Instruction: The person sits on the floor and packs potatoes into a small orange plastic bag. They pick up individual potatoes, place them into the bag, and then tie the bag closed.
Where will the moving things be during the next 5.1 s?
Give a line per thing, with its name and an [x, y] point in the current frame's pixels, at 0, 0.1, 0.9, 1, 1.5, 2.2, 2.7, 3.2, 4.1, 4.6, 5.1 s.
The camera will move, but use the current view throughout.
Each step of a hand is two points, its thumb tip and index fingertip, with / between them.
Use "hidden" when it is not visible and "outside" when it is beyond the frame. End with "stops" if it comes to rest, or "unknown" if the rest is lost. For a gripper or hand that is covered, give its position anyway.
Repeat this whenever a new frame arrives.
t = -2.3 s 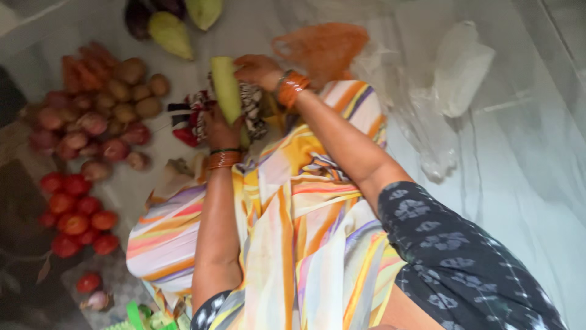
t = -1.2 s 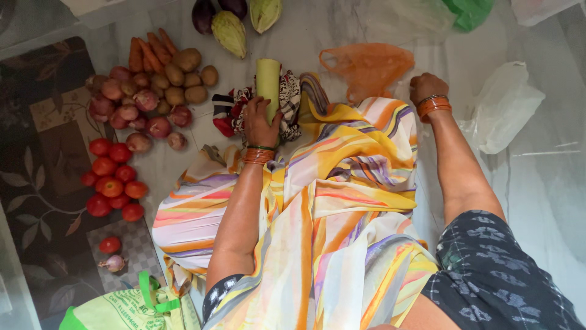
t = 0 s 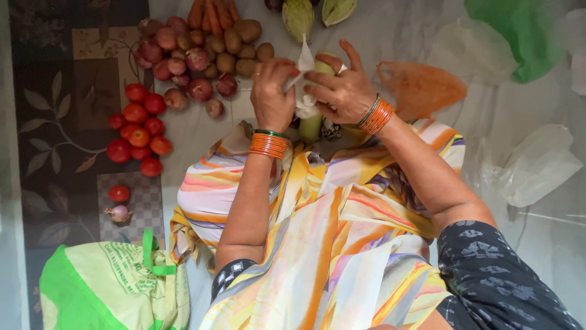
pale green bottle gourd: [316, 99] [316, 99] [309, 91] [312, 90] [319, 99] [320, 101] [342, 106] [420, 93] [392, 127] [370, 119] [379, 93]
small white plastic bag: [305, 84] [301, 86] [287, 60] [286, 57] [281, 61] [285, 69] [298, 92] [314, 94] [328, 117] [336, 105] [338, 155]
left hand: [290, 80]/[294, 73] [283, 81]/[286, 75] [268, 78]/[269, 50] [267, 77]/[267, 49] [264, 77]/[261, 49] [272, 80]/[266, 54] [286, 93]/[290, 71] [310, 100]/[315, 71] [339, 132]/[340, 93] [356, 133]/[350, 82] [336, 108]/[334, 87]
right hand: [324, 102]/[313, 89] [319, 106]/[316, 93] [303, 74]/[329, 69] [304, 75]/[325, 71] [316, 94]/[326, 71] [318, 101]/[327, 74] [338, 109]/[354, 78] [404, 114]/[452, 67] [383, 152]/[422, 97] [345, 127]/[379, 96] [360, 124]/[391, 59]

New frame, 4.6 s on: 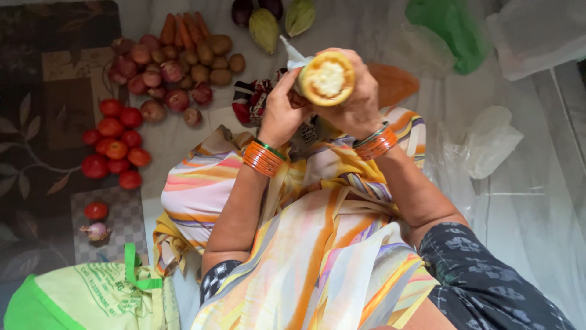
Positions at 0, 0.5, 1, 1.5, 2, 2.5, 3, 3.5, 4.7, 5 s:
pale green bottle gourd: [324, 80] [329, 68] [326, 63] [301, 81] [280, 81] [293, 89] [297, 101] [277, 107] [267, 116] [264, 120]
small white plastic bag: [297, 62] [304, 105] [304, 95] [285, 91] [297, 105] [310, 100] [309, 114] [288, 115] [275, 123] [272, 131]
left hand: [317, 108]/[307, 69] [298, 88]/[295, 75] [318, 113]/[293, 69] [314, 106]/[290, 75] [304, 100]/[276, 66] [309, 111]/[287, 72] [312, 118]/[283, 68] [279, 98]/[276, 76] [253, 90]/[246, 78] [248, 96]/[261, 83]
right hand: [306, 94]/[327, 56] [319, 95]/[334, 43] [312, 79]/[340, 38] [287, 111]/[312, 48] [308, 110]/[310, 90] [330, 91]/[338, 60] [295, 141]/[286, 102] [282, 139]/[274, 104] [290, 136]/[269, 125] [290, 142]/[264, 146]

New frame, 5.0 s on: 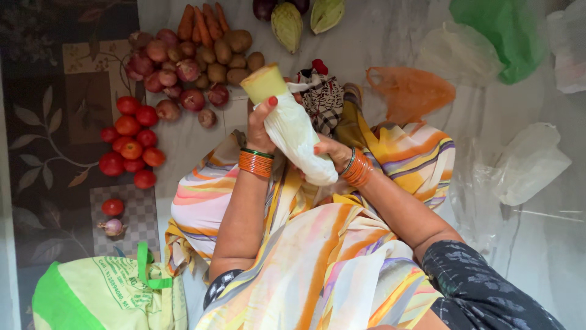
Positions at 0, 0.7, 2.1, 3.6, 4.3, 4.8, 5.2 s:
pale green bottle gourd: [288, 124] [284, 109] [324, 118] [336, 70] [395, 22] outside outside
small white plastic bag: [297, 136] [293, 116] [316, 125] [336, 64] [397, 16] outside outside
left hand: [271, 101]/[287, 82] [283, 89]/[264, 77] [317, 154]/[321, 110] [332, 119]/[317, 91] [388, 63]/[371, 53] [380, 56]/[374, 51] [380, 70]/[378, 61]
right hand: [316, 148]/[288, 148] [293, 137]/[302, 93] [347, 118]/[348, 68] [333, 89]/[326, 93] [379, 39]/[382, 43] [380, 31]/[413, 13] [383, 20]/[419, 3]

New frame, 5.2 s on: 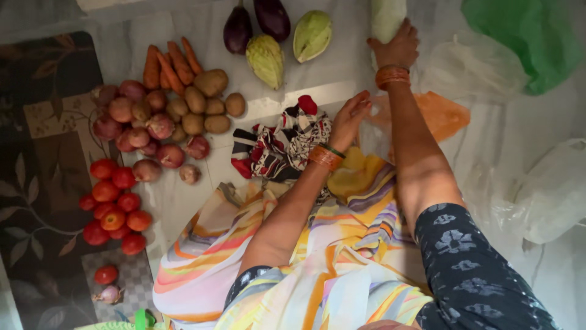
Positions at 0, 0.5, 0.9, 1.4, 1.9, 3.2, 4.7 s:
pale green bottle gourd: [388, 20] [383, 60] stops
small white plastic bag: [388, 16] [383, 55] stops
small orange plastic bag: [434, 116] [434, 116] [434, 116] [434, 116] [434, 116] [323, 99] [292, 141]
black, white and red patterned cloth: [281, 142] [281, 142] [274, 131] [283, 142] [278, 143] [285, 171] [300, 187]
left hand: [368, 107]/[366, 94] [371, 126]/[364, 109] [335, 171]/[328, 159] [325, 172]/[321, 179] [329, 184]/[323, 174] [314, 182]/[297, 172] [280, 159]/[273, 148]
right hand: [369, 43]/[408, 20] [345, 58]/[372, 20] [296, 167]/[295, 139] [292, 199]/[302, 190] [295, 191]/[307, 177] [348, 88]/[351, 61] [299, 165]/[293, 141]

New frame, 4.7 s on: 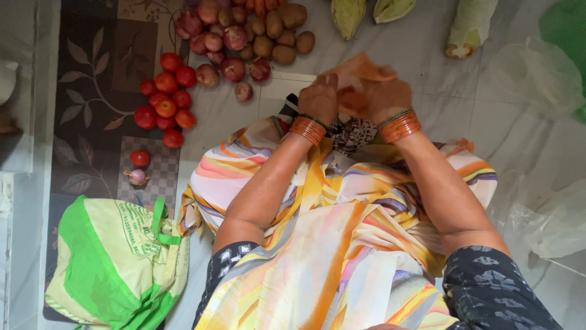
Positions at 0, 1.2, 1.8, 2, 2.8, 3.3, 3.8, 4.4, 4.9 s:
small orange plastic bag: [355, 81] [349, 77] [343, 84] [345, 70] [338, 76] [343, 71] [339, 75] [344, 76] [344, 68]
left hand: [340, 92]/[338, 80] [337, 80]/[336, 60] [334, 97]/[332, 82] [340, 98]/[338, 72] [325, 91]/[323, 80] [332, 87]/[337, 74] [333, 106]/[326, 97] [324, 94]/[324, 64] [334, 75]/[329, 56]
right hand: [357, 103]/[362, 78] [356, 93]/[365, 77] [344, 92]/[346, 85] [349, 87]/[343, 80] [341, 90]/[340, 81] [341, 100]/[354, 80] [343, 88]/[340, 77] [342, 90]/[344, 69] [362, 55]/[356, 52]

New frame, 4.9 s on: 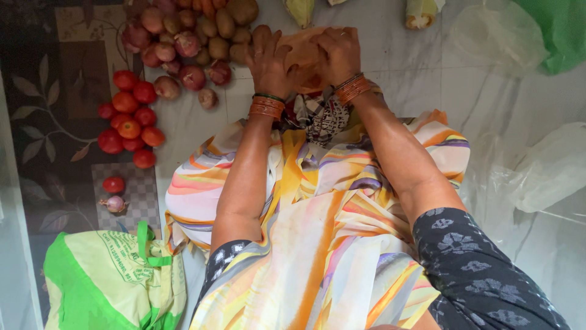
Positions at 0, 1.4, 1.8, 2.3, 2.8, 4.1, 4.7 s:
small brown potato: [262, 36] [254, 27] [262, 1] [315, 46] [314, 59] hidden hidden
left hand: [296, 68]/[288, 49] [234, 28]/[250, 31] [233, 23]/[240, 6] [299, 45]/[303, 36] [300, 50]/[306, 47] [238, 44]/[248, 40] [218, 49]/[241, 50]
right hand: [320, 43]/[313, 41] [251, 31]/[254, 24] [261, 10]/outside [315, 55]/[319, 29] [321, 41]/[313, 44] [256, 37]/[246, 35] [225, 27]/[236, 20]

